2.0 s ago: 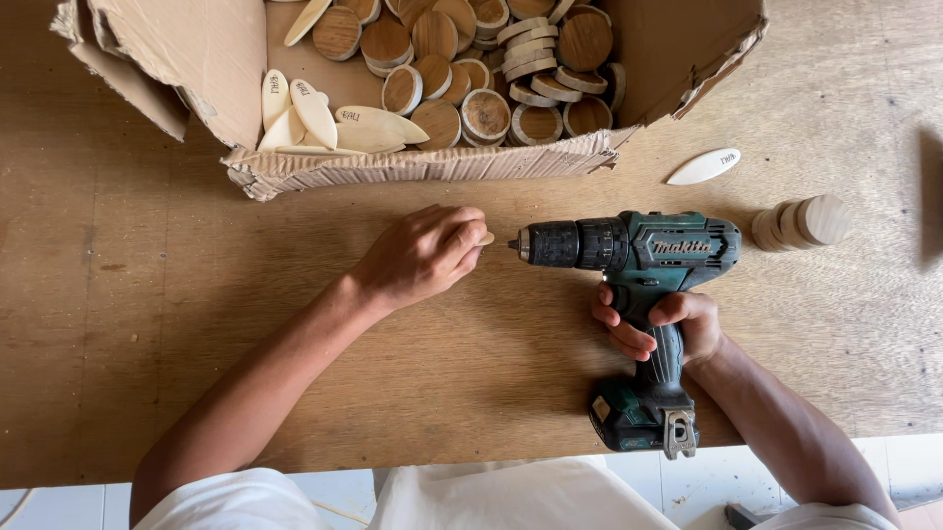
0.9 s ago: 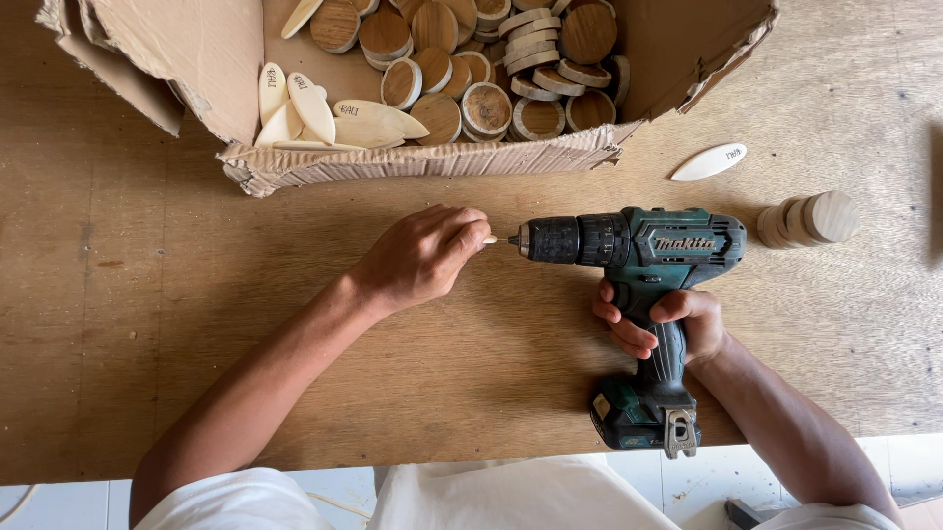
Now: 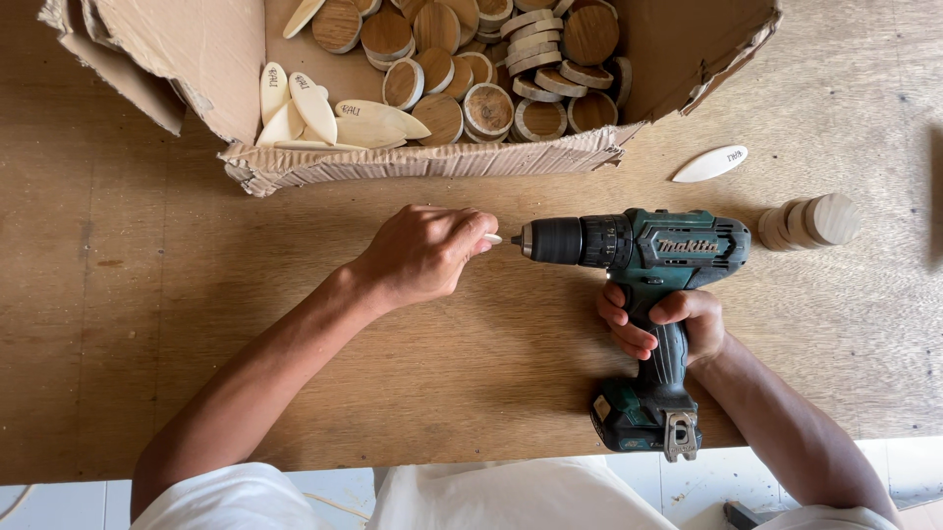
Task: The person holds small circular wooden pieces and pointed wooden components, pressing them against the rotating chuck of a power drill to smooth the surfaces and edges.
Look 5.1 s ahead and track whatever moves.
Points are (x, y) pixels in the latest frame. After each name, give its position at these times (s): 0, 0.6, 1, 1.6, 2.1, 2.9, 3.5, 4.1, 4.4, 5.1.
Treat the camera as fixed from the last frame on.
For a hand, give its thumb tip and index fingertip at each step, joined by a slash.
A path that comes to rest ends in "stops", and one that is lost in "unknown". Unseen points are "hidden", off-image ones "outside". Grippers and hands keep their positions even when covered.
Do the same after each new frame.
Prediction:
left hand: (485, 241)/(483, 236) (493, 239)/(488, 238) (495, 242)/(493, 237) (492, 235)/(489, 240) (488, 228)/(490, 242) (494, 251)/(488, 240) (496, 251)/(505, 221) (491, 250)/(492, 240) (488, 243)/(494, 235) (502, 231)/(506, 217)

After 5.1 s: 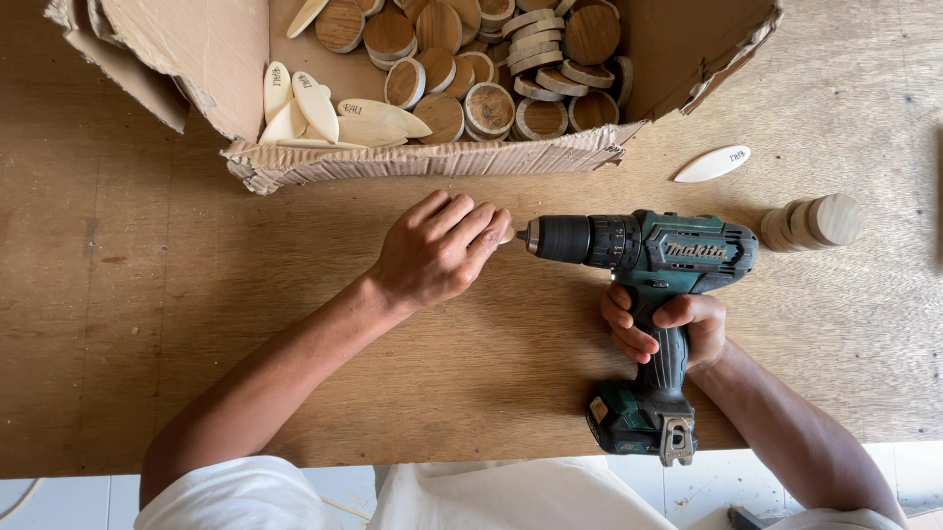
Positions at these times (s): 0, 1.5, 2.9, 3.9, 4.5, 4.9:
left hand: (503, 230)/(507, 216) (492, 232)/(503, 226) (492, 251)/(484, 249) (491, 250)/(487, 251) (490, 235)/(501, 224) (495, 229)/(504, 224)

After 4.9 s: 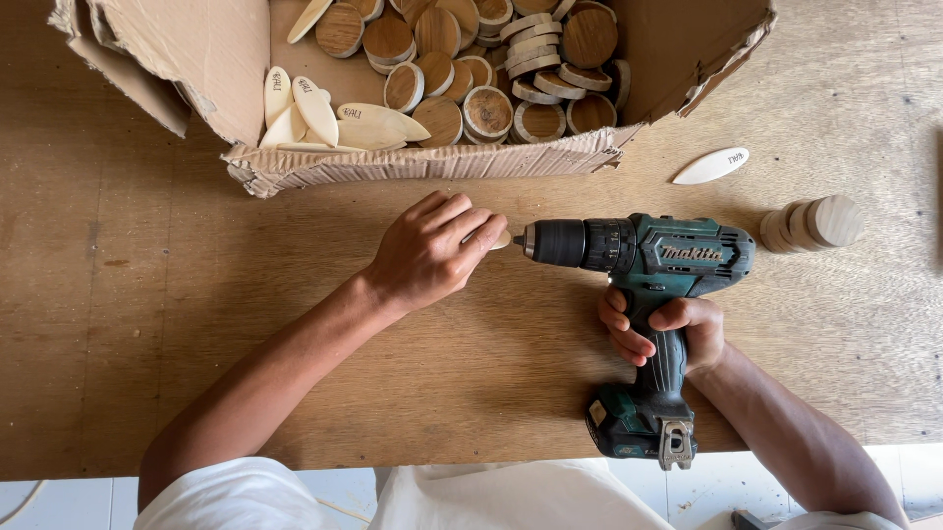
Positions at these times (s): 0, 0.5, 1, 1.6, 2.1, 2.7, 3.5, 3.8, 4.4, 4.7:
pale surfboard-shaped wooden piece: (501, 240) (502, 246) (501, 247) (493, 248) (495, 249) (491, 247) (492, 245) (490, 242) (498, 269) (521, 257)
left hand: (493, 231)/(503, 225) (498, 235)/(503, 233) (493, 242)/(494, 237) (486, 256)/(480, 254) (490, 257)/(479, 261) (484, 252)/(472, 259) (484, 250)/(481, 250) (482, 247)/(479, 244) (510, 273)/(523, 254) (529, 266)/(542, 244)
right hand: (666, 326)/(622, 304) (667, 327)/(622, 307) (664, 330)/(622, 308) (666, 328)/(620, 308) (665, 327)/(620, 307) (664, 327)/(618, 307) (668, 328)/(613, 304) (671, 326)/(613, 300) (664, 318)/(601, 291) (657, 315)/(593, 288)

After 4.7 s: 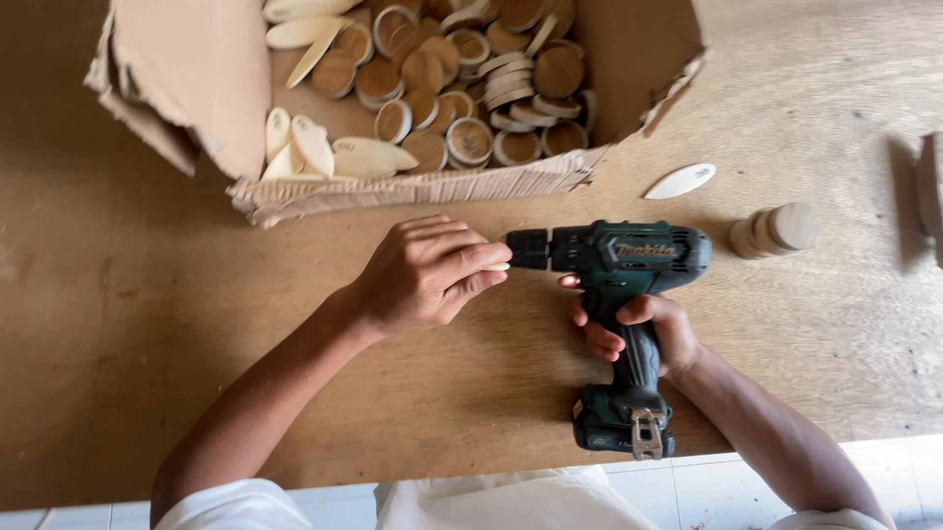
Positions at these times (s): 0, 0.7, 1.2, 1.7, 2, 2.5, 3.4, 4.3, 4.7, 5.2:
green Makita cordless drill: (619, 280) (629, 289) (637, 287) (635, 288) (638, 289) (641, 288) (625, 279) (621, 280) (622, 280) (629, 282)
pale surfboard-shaped wooden piece: (497, 266) (734, 182) (724, 169) (724, 179) hidden hidden (701, 193) stops
round wooden disc with white rim: (395, 29) (395, 29) (395, 29) (395, 29) (395, 29) (395, 29) hidden (384, 8) (448, 160) (459, 235)
left hand: (505, 274)/(516, 254) (734, 195)/(738, 193) (723, 177)/(715, 183) (698, 185)/(711, 164) (710, 188)/(720, 162) (712, 199)/(720, 175) (435, 34)/(445, 13) (376, 15)/(380, 5) (450, 175)/(433, 157) (459, 241)/(460, 231)
right hand: (631, 319)/(572, 297) (637, 322)/(586, 302) (633, 324)/(585, 297) (632, 325)/(584, 292) (632, 325)/(584, 292) (634, 323)/(589, 297) (629, 318)/(581, 299) (629, 316)/(572, 290) (632, 320)/(577, 299) (640, 323)/(585, 311)

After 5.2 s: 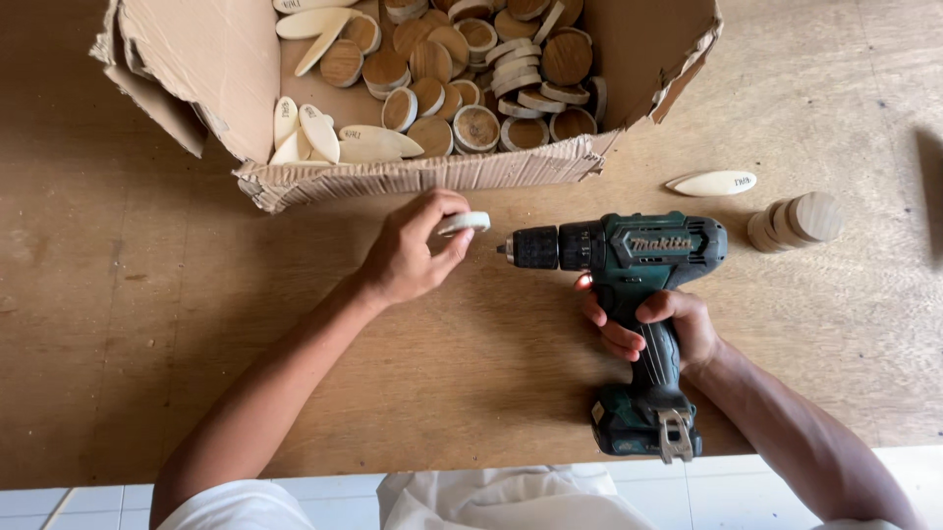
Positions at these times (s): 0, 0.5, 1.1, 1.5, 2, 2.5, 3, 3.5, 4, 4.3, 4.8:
round wooden disc with white rim: (464, 224) (466, 243) (467, 249) (470, 248) (482, 249) (468, 239) stops
left hand: (464, 230)/(465, 220) (468, 249)/(469, 240) (469, 253)/(472, 245) (469, 253)/(474, 244) (480, 253)/(485, 249) (475, 244)/(473, 236) stops
right hand: (650, 313)/(593, 301) (655, 316)/(601, 309) (650, 317)/(597, 305) (651, 316)/(598, 309) (649, 312)/(596, 295) (655, 316)/(601, 304) (654, 316)/(600, 301) (652, 322)/(590, 285) stops

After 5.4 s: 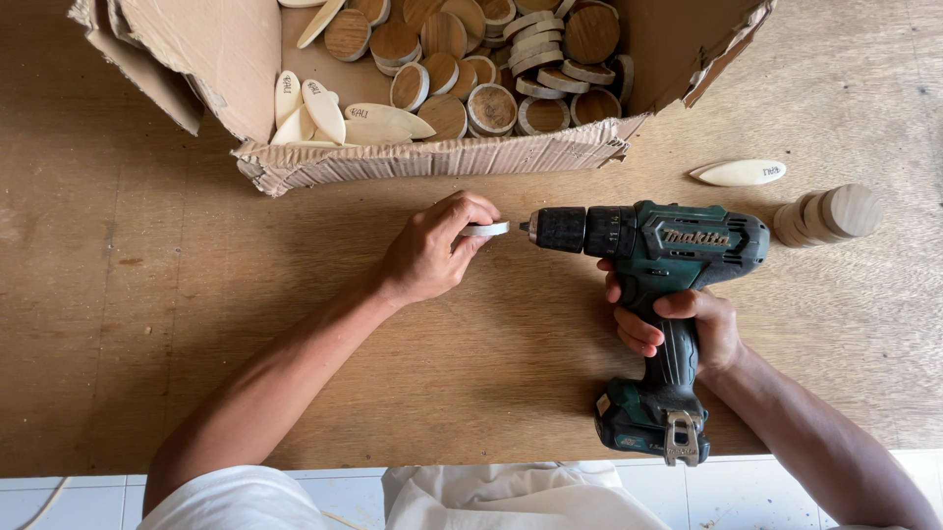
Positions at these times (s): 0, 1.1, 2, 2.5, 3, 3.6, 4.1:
right hand: (668, 311)/(612, 277) (661, 301)/(626, 297) stops

